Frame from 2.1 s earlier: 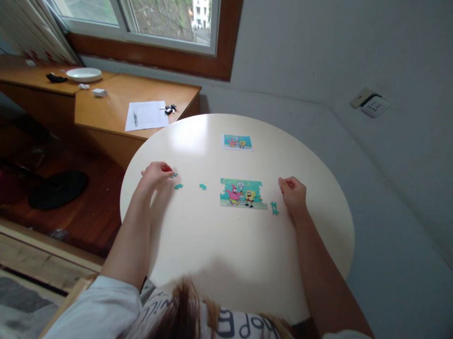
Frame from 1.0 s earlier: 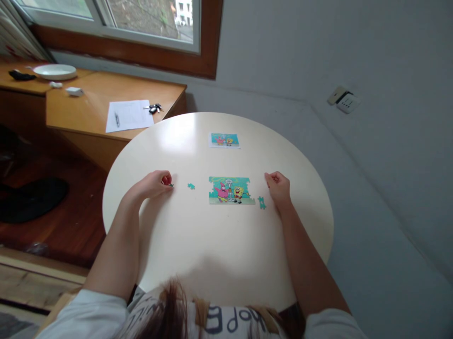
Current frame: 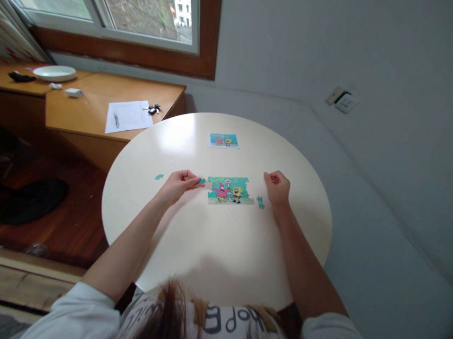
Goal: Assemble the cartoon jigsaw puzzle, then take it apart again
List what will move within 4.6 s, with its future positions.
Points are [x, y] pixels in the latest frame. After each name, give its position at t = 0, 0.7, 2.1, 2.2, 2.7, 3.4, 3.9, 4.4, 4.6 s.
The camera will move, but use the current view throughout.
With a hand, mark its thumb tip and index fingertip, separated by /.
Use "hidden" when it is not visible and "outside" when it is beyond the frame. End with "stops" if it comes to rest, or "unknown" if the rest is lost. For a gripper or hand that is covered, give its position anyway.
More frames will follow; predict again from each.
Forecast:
teal jigsaw piece: [202, 182] [222, 192] [250, 193] stops
left hand: [203, 179]/[195, 181] [223, 193]/[217, 195] [220, 201]/[221, 203] [220, 201]/[221, 203] [219, 201]/[221, 204] [216, 195]/[218, 196] [200, 179]/[203, 181] [182, 171]/[185, 171] [181, 171]/[183, 173]
right hand: [264, 172]/[268, 180] [222, 189]/[221, 190] [248, 193]/[245, 193] [248, 193]/[245, 193] [248, 194]/[247, 188] [254, 183]/[256, 183] stops

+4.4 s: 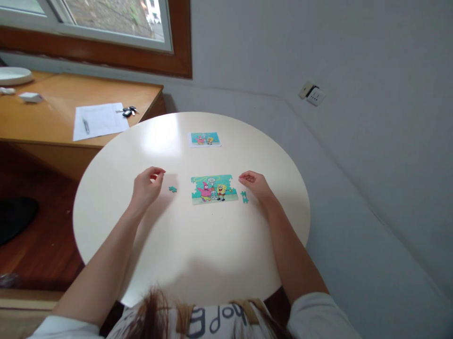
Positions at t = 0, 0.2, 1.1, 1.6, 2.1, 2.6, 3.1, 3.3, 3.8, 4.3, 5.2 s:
teal jigsaw piece: [244, 194] [244, 194] [244, 194] [243, 193] [243, 190] [242, 189] [240, 183] [237, 182] [231, 180] stops
left hand: [162, 174]/[165, 174] [161, 175]/[164, 176] [157, 172]/[156, 181] [158, 173]/[158, 180] [162, 175]/[161, 182] [165, 176]/[164, 184] stops
right hand: [237, 179]/[239, 179] [237, 179]/[239, 179] [243, 194]/[243, 191] [245, 197]/[244, 193] [243, 194]/[242, 189] [243, 192]/[242, 188] [240, 185]/[240, 183] [236, 183]/[237, 182] [233, 184]/[231, 184] stops

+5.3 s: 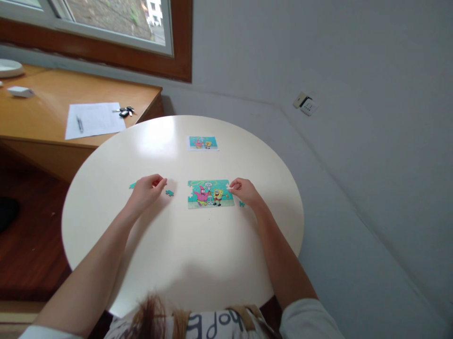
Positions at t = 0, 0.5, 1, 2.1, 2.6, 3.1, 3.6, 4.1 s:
teal jigsaw piece: [241, 204] [241, 204] [241, 202] [236, 188] [235, 185] [233, 184] [215, 187] [200, 199]
left hand: [166, 180]/[165, 187] [167, 181]/[164, 188] [164, 180]/[160, 185] [169, 182]/[165, 188] [169, 182]/[166, 188] [169, 182]/[166, 188] [180, 186]/[177, 189] [200, 202]/[200, 201]
right hand: [229, 190]/[230, 188] [237, 194]/[239, 191] [243, 208]/[242, 204] [234, 190]/[233, 187] [234, 186]/[231, 182] [232, 182]/[232, 181] [212, 189]/[211, 185] [198, 204]/[199, 196]

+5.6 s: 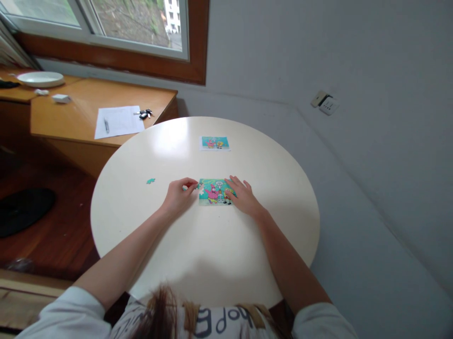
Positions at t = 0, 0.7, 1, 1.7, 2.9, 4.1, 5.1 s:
teal jigsaw piece: [151, 181] [151, 181] [151, 181] [151, 181] [152, 175] [170, 178] [199, 191]
left hand: [196, 184]/[198, 186] [197, 186]/[200, 188] [198, 187]/[201, 189] [198, 186]/[200, 189] [156, 172]/[158, 172] [175, 177]/[174, 176] [198, 191]/[199, 192]

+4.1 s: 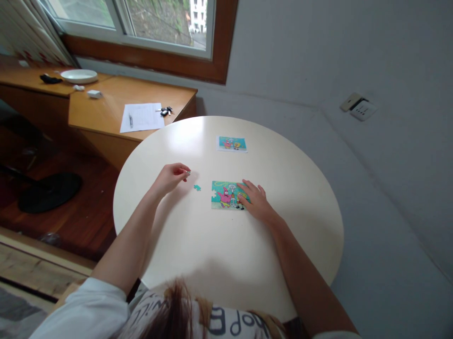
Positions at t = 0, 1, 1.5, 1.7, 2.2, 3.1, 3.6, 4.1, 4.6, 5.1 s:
teal jigsaw piece: [187, 175] [214, 191] [214, 193] stops
left hand: [191, 175]/[190, 174] [213, 190]/[214, 191] [212, 191]/[211, 193] [212, 192]/[211, 195] [212, 191]/[210, 194] [210, 193]/[212, 197] [209, 189]/[209, 192] [214, 194]/[215, 196] [194, 179]/[191, 176] [195, 188]/[195, 187]

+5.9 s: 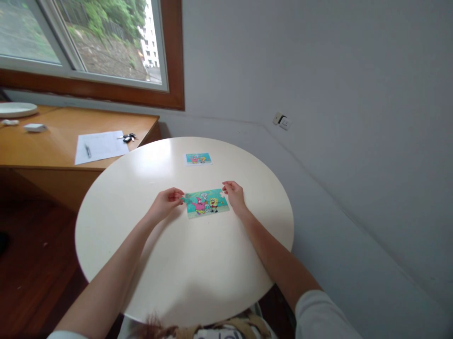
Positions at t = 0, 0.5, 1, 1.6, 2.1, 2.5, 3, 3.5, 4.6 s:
teal jigsaw piece: [183, 199] [193, 205] [224, 192] [223, 194] [223, 195] [223, 196] [222, 195] [222, 195] hidden
left hand: [185, 200]/[183, 196] [197, 206]/[189, 204] [198, 208]/[198, 201] [198, 214]/[197, 196] [198, 214]/[196, 198] [197, 214]/[197, 199] stops
right hand: [224, 184]/[222, 185] [192, 210]/[186, 209] [222, 189]/[222, 189] [222, 193]/[222, 192] [221, 194]/[222, 194] [221, 195]/[222, 194] [224, 189]/[227, 191] [227, 186]/[230, 189] [225, 200]/[222, 191]

